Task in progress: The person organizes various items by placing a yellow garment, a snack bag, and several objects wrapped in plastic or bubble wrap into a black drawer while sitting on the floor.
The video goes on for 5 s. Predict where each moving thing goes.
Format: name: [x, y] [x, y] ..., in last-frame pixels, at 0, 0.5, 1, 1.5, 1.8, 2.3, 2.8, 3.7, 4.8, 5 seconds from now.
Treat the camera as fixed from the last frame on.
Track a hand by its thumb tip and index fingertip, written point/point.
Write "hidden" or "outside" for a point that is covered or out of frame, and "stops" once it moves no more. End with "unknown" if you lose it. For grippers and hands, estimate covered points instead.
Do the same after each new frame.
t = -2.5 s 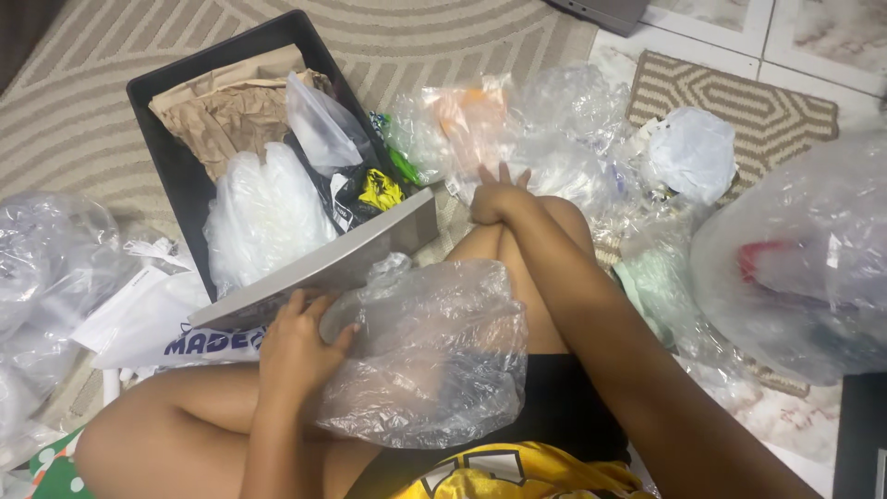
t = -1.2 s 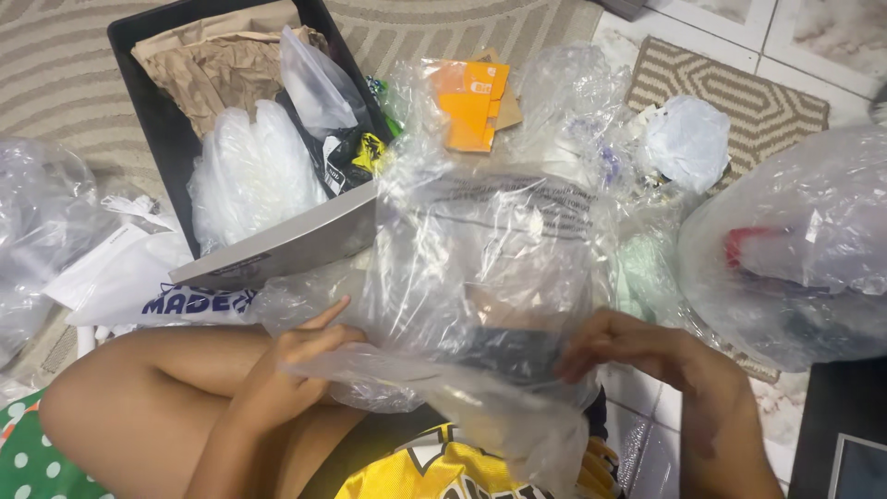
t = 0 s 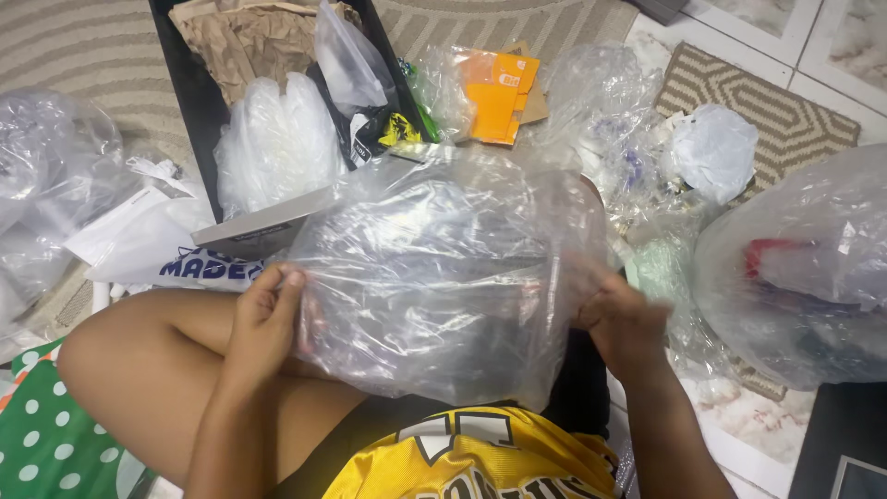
clear plastic bag with black warning text: [432, 277] [387, 244] [268, 231] [269, 229] [305, 281] [341, 288] [364, 269] [450, 240] [447, 251] [412, 235]
left hand: [297, 278]/[310, 284] [250, 272]/[193, 242] [131, 219]/[161, 233] [26, 268]/[73, 259] [115, 370]/[101, 334] [144, 366]/[139, 327] [319, 345]/[314, 315] [512, 293]/[506, 239] [388, 219]/[389, 210] [345, 216]/[355, 197]
right hand: [611, 281]/[576, 268] [499, 272]/[495, 249] [506, 203]/[545, 154] [501, 171]/[498, 153] [569, 178]/[588, 152] [438, 313]/[448, 268] [440, 350]/[430, 285] [554, 220]/[543, 207] [495, 226]/[509, 168] [459, 235]/[452, 195]

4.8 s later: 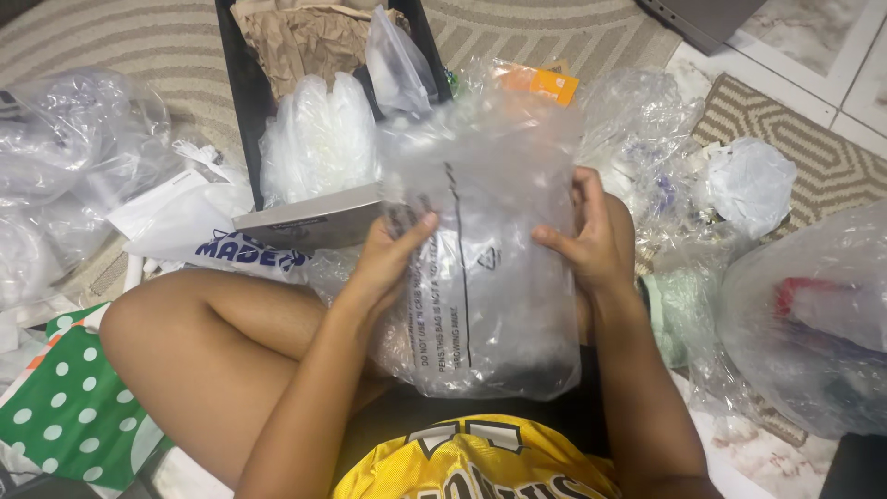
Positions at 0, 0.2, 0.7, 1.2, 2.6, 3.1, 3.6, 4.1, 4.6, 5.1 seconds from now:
clear plastic bag with black warning text: [485, 256] [453, 237] [467, 286] [431, 193] [190, 311] [257, 198] [269, 68] [300, 48] [411, 34] [366, 98]
left hand: [431, 219]/[431, 210] [394, 212]/[403, 195] [339, 303]/[400, 287] [368, 249]/[361, 178] [177, 285]/[185, 276] [119, 153]/[112, 125] [369, 171]/[307, 130] [368, 178]/[312, 138] [395, 160]/[381, 116] [389, 183]/[349, 129]
right hand: [537, 236]/[555, 181] [499, 242]/[494, 202] [490, 211]/[491, 220] [496, 123]/[437, 117] [231, 364]/[183, 286] [327, 207]/[240, 186] [266, 92]/[273, 15] [306, 66]/outside [403, 40]/outside [385, 144]/[382, 56]

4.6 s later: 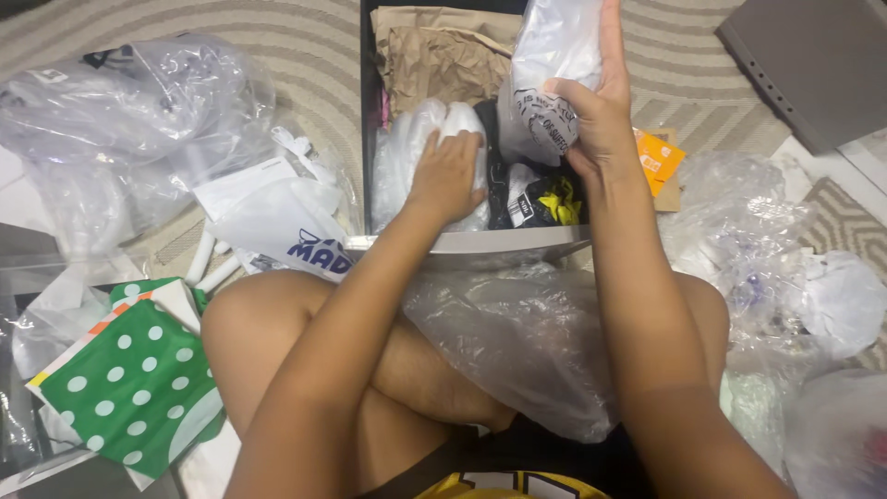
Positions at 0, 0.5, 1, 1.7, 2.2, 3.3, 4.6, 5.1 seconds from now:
clear plastic bag with black warning text: [552, 80] [471, 123] [472, 132] [504, 93] [466, 147] [457, 166] [482, 155] [482, 155]
green and clear kitchen towel wrapper: [593, 154] [593, 154] [593, 154] [593, 154] [593, 154] [593, 154] [593, 154] [751, 137]
left hand: [483, 191]/[481, 145] [465, 209]/[437, 147] [440, 201]/[436, 166] [476, 189]/[476, 164] [440, 216]/[432, 163] [464, 196]/[478, 148] [496, 150]/[501, 99] [630, 204]/[630, 133]
right hand: [546, 87]/outside [477, 173]/[496, 87] [473, 173]/[473, 105] [508, 130]/[517, 65] [470, 205]/[481, 123] [474, 217]/[470, 172] [593, 192]/[590, 183] [718, 196]/[778, 170]

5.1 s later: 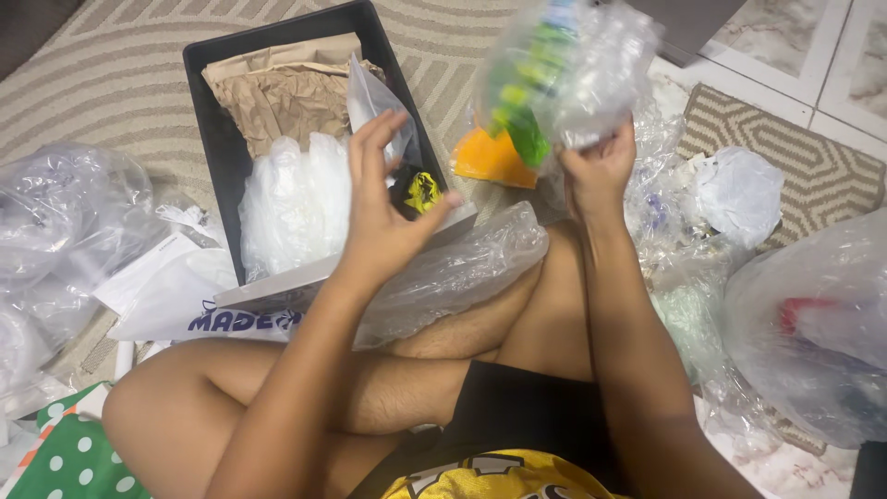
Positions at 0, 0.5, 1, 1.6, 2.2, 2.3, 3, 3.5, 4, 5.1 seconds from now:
green and clear kitchen towel wrapper: [561, 80] [412, 189] [368, 275] [292, 335] [302, 355] [274, 358] [262, 399] [228, 414] [167, 468] [239, 434]
left hand: [447, 182]/[414, 120] [319, 232]/[315, 196] [216, 322]/[187, 299] [77, 402]/[78, 411] [112, 459]/[106, 424] [174, 417]/[122, 377] [1, 477]/outside [269, 417]/[222, 385] outside [122, 475]/[67, 473]
right hand: [560, 142]/[599, 102] [532, 214]/[543, 181] [552, 225]/[541, 180] [481, 222]/[476, 190] [477, 223]/[467, 221] [472, 247]/[427, 225] [451, 287]/[430, 276] [374, 252]/[290, 313] [414, 279]/[340, 244] [416, 320]/[385, 260]

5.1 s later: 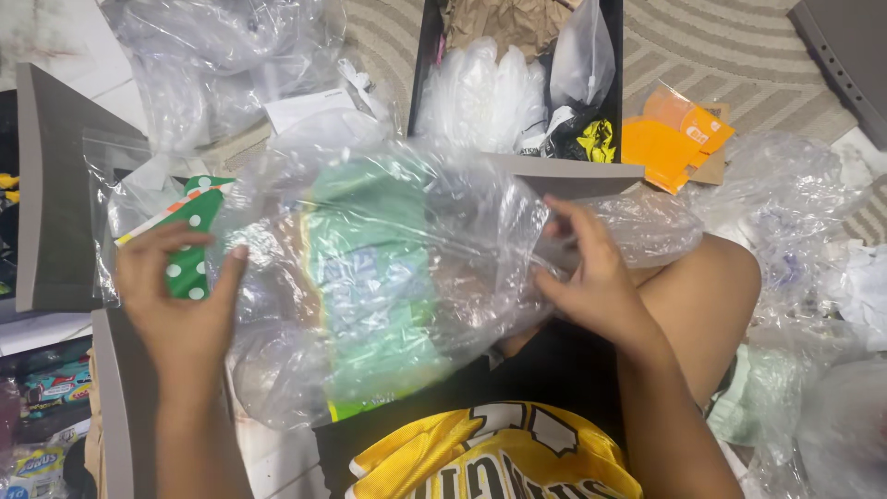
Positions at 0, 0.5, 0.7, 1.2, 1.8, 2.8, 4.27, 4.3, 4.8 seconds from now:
green and clear kitchen towel wrapper: [381, 277] [360, 279] [356, 279] [383, 303] [369, 342] [385, 340] [367, 275] stops
left hand: [255, 266]/[220, 241] [253, 216]/[222, 185] [262, 266]/[252, 206] [309, 415]/[355, 390] [288, 441]/[308, 408] [376, 417]/[357, 346] [334, 333]/[361, 300] [330, 336]/[358, 304] [391, 301]/[354, 244]
right hand: [539, 270]/[547, 201] [370, 387]/[311, 310] [380, 378]/[323, 304] [474, 404]/[429, 380] [472, 381]/[446, 356] [400, 342]/[379, 262] [442, 290]/[464, 279] [446, 283]/[472, 270] [453, 283]/[445, 260]

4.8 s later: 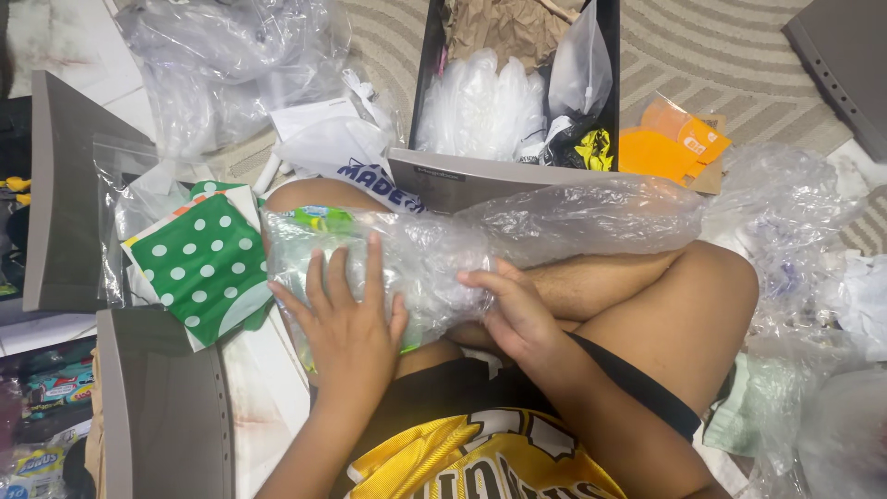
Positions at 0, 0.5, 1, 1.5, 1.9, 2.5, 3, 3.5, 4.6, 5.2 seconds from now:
crumpled plain translucent plastic bag: [582, 219] [582, 219] [582, 219] [582, 219] [582, 219] [582, 219] [582, 219] [582, 219] [582, 219] [716, 156]
green and clear kitchen towel wrapper: [374, 277] [337, 284] [325, 289] [510, 134] outside outside outside outside [584, 31] [584, 31]
left hand: [401, 299]/[367, 243] [342, 347]/[337, 296] [307, 279]/[290, 250] [486, 143]/[473, 88] outside [588, 37]/outside [571, 42]/[561, 16] [556, 39]/[558, 22] outside outside
right hand: [462, 283]/[454, 261] [362, 317]/[324, 277] [372, 342]/[379, 252] [515, 199]/[508, 134] [813, 2]/outside outside outside [576, 34]/[579, 26] [751, 68]/[761, 32] [725, 201]/[756, 183]

